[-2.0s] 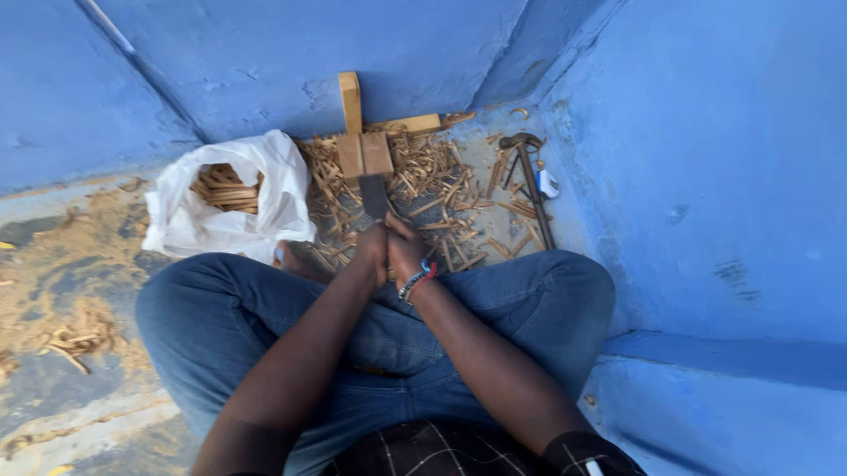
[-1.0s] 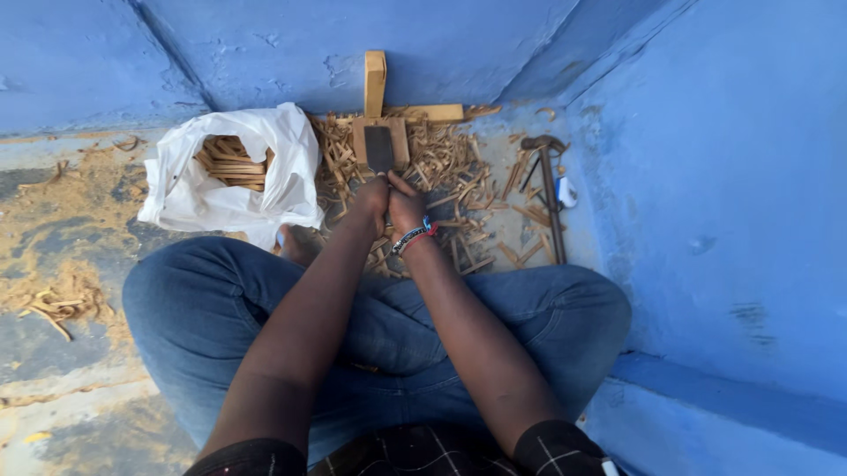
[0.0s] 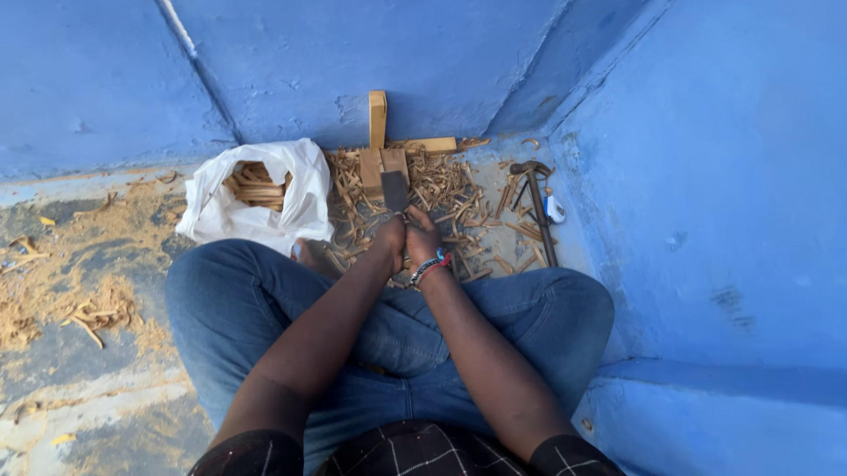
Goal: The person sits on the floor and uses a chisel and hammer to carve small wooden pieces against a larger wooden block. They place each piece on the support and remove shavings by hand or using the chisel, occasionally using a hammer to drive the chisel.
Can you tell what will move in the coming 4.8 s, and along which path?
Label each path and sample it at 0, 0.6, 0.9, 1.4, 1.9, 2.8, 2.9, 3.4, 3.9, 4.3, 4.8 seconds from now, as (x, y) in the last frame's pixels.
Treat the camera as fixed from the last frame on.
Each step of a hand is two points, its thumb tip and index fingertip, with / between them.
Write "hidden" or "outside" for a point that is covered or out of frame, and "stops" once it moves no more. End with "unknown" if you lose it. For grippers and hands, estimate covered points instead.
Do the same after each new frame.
wide flat chisel with gray handle: (400, 212) (391, 216) (392, 211) (389, 210) (384, 190) (392, 210) (391, 207) (380, 201) (379, 194) (395, 180) (413, 194)
left hand: (400, 211)/(413, 221) (393, 218)/(404, 228) (394, 215)/(405, 226) (387, 207)/(398, 222) (384, 195)/(400, 209) (390, 208)/(401, 221) (389, 210)/(401, 221) (380, 204)/(395, 214) (378, 192)/(392, 208) (394, 182)/(399, 190) (391, 179)/(388, 172)
right hand: (404, 224)/(408, 207) (396, 228)/(394, 214) (398, 221)/(397, 209) (398, 219)/(395, 211) (391, 206)/(389, 200) (399, 221)/(397, 208) (398, 221)/(397, 208) (393, 221)/(389, 211) (388, 209)/(386, 202) (405, 200)/(403, 190) (408, 200)/(413, 187)

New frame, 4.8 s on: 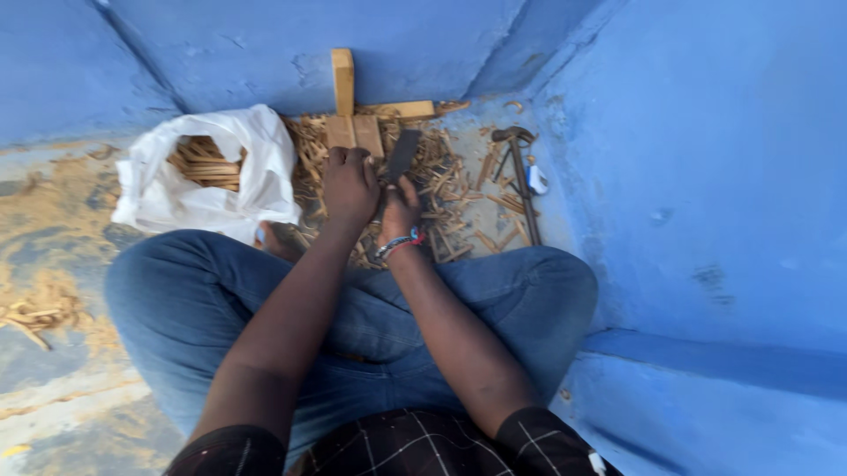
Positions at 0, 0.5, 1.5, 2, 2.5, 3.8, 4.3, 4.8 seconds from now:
wide flat chisel with gray handle: (393, 175) (385, 185) (374, 188) (372, 199) (361, 210) (362, 182) (364, 192) (362, 180)
left hand: (366, 161)/(363, 152) (349, 170)/(350, 161) (341, 170)/(333, 144) (369, 185)/(379, 209) (359, 202)/(374, 226) (359, 181)/(360, 206) (359, 176)/(362, 198) (361, 167)/(373, 191)
right hand: (387, 181)/(393, 166) (375, 199)/(386, 183) (372, 202)/(385, 183) (378, 217)/(374, 198) (362, 221)/(355, 210) (365, 205)/(364, 191) (368, 203)/(366, 188) (373, 196)/(369, 183)

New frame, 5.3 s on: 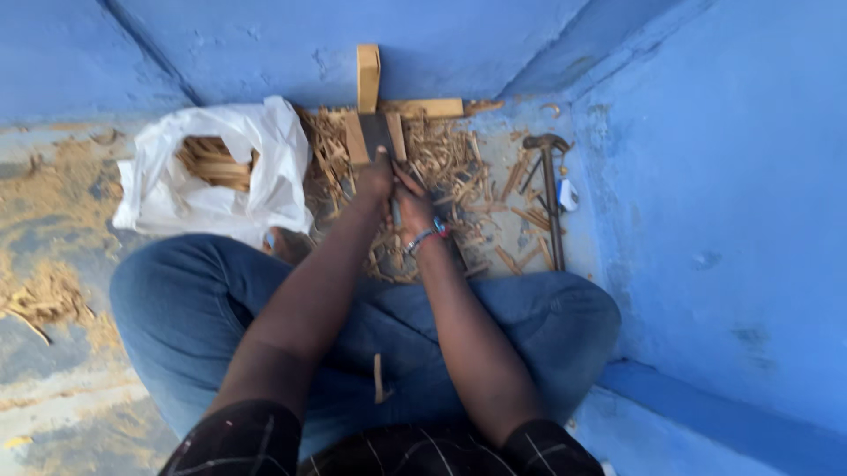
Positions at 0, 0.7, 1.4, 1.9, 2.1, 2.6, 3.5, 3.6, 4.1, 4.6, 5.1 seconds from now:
wide flat chisel with gray handle: (383, 160) (387, 183) (383, 159) (417, 182) (414, 178) (402, 183) (408, 188) (409, 191) (402, 203) (389, 170) (413, 160)
small thin wooden stick: (379, 128) (379, 128) (378, 132) (377, 135) (381, 138) (376, 131) (389, 141) (393, 143) (393, 143) (386, 143) (379, 143)
left hand: (379, 149)/(393, 171) (386, 179)/(389, 192) (375, 155)/(390, 177) (374, 165)/(382, 155) (372, 167)/(380, 159) (375, 162)/(382, 153) (383, 165)/(362, 151) (402, 174)/(388, 175) (404, 188)/(412, 213) (389, 165)/(396, 184) (368, 162)/(367, 148)
right hand: (394, 183)/(390, 166) (397, 198)/(395, 184) (395, 176)/(390, 159) (419, 194)/(425, 175) (415, 194)/(420, 176) (404, 199)/(410, 181) (406, 201)/(412, 181) (409, 206)/(414, 186) (403, 216)/(398, 197) (394, 184)/(389, 173) (413, 181)/(421, 160)

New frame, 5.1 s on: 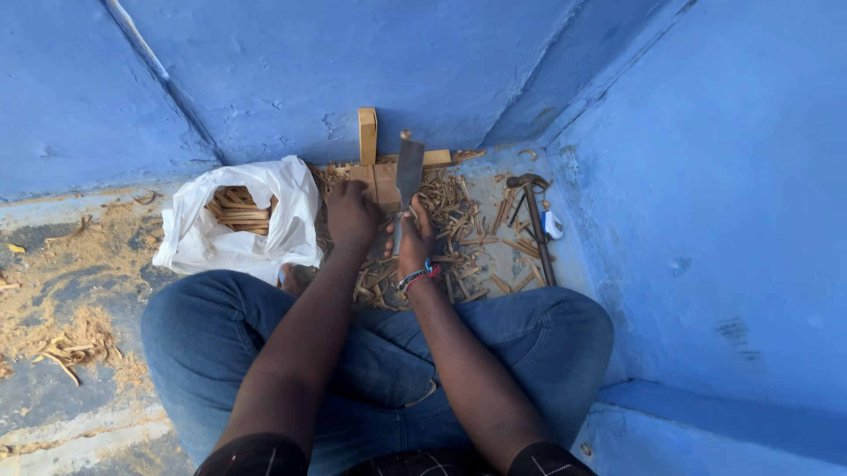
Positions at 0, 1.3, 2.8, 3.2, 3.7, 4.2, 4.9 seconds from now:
wide flat chisel with gray handle: (405, 197) (403, 231) (386, 202) (389, 200) (415, 209) (410, 210) (413, 228)
small thin wooden stick: (375, 182) (396, 178) hidden hidden (376, 177) (381, 175) (385, 167)
left hand: (365, 200)/(364, 189) (400, 219)/(406, 240) (380, 192)/(386, 215) (365, 187)/(362, 181) (382, 205)/(379, 192) (381, 207)/(381, 195) (400, 225)/(393, 193)
right hand: (406, 215)/(413, 197) (406, 247)/(405, 228) (391, 216)/(389, 200) (389, 222)/(394, 204) (411, 218)/(416, 209) (406, 221)/(408, 212) (416, 239)/(418, 227)

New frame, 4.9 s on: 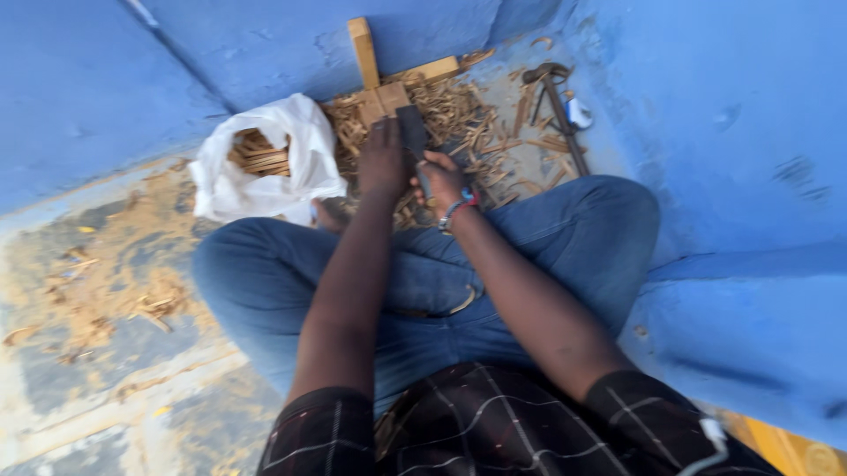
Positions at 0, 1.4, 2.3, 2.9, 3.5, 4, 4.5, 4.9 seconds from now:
wide flat chisel with gray handle: (417, 155) (393, 136) (428, 123) (423, 150) (413, 158) (402, 144) stops
left hand: (403, 154)/(391, 121) (390, 135)/(387, 114) (381, 134)/(380, 115) (384, 136)/(357, 93) (409, 140)/(419, 165) (400, 134)/(415, 159) (391, 123)/(407, 149) (382, 124)/(391, 147)
right hand: (422, 165)/(423, 154) (400, 143)/(397, 138) (427, 131)/(430, 123) (422, 153)/(427, 145) (420, 161)/(415, 161) (407, 157)/(402, 152) (403, 150)/(396, 139) (410, 148)/(403, 143)

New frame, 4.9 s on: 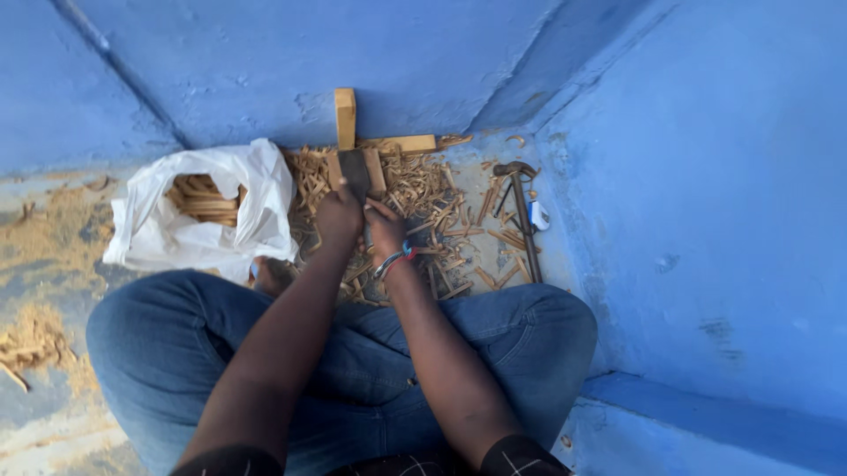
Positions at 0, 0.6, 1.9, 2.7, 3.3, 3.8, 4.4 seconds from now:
wide flat chisel with gray handle: (360, 197) (392, 195) (352, 212) (352, 212) (351, 206) (360, 198) (387, 179)
small thin wooden stick: (353, 154) (351, 157) (347, 153) (363, 177) (327, 166) (326, 166) (335, 177)
left hand: (344, 177)/(348, 199) (350, 184)/(351, 167) (333, 131)/(331, 136) (357, 155)/(365, 173) (322, 139)/(318, 142) (315, 150)/(310, 155) (324, 175)/(316, 180)
right hand: (367, 207)/(361, 200) (388, 206)/(391, 195) (369, 176)/(363, 166) (373, 199)/(368, 198) (349, 245)/(343, 215) (354, 213)/(355, 204) (386, 200)/(379, 183)

